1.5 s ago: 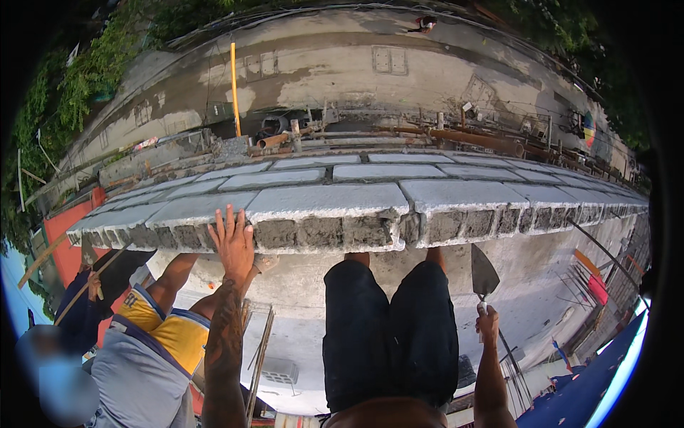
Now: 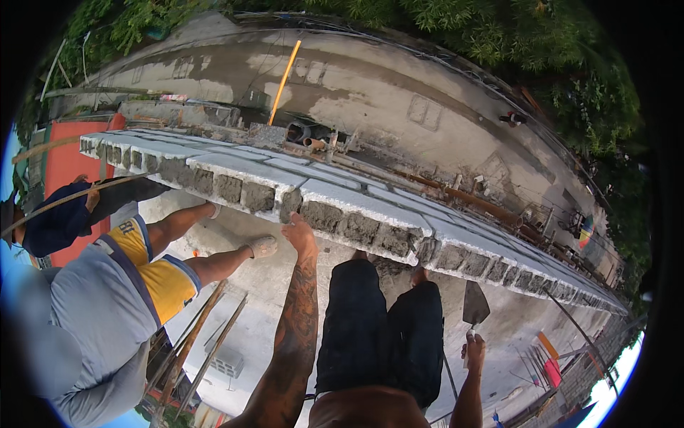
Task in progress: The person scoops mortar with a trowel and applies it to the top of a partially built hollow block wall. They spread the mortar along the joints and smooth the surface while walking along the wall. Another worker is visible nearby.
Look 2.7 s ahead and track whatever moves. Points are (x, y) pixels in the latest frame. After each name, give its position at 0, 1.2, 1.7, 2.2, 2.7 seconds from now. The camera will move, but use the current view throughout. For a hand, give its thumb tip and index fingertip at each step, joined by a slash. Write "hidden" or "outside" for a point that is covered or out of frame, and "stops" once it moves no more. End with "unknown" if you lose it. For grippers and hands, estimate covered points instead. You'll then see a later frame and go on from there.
pointed metal trowel with white handle: (476, 307) (474, 306) (462, 328) (408, 376) (468, 374)
left hand: (290, 212)/(290, 225) (298, 218)/(297, 219) (309, 273)/(303, 271) (443, 287)/(433, 282) (471, 287)/(465, 285)
right hand: (469, 334)/(467, 339) (471, 328)/(466, 336) (444, 350)/(439, 351) (402, 371)/(395, 373) (460, 375)/(455, 374)

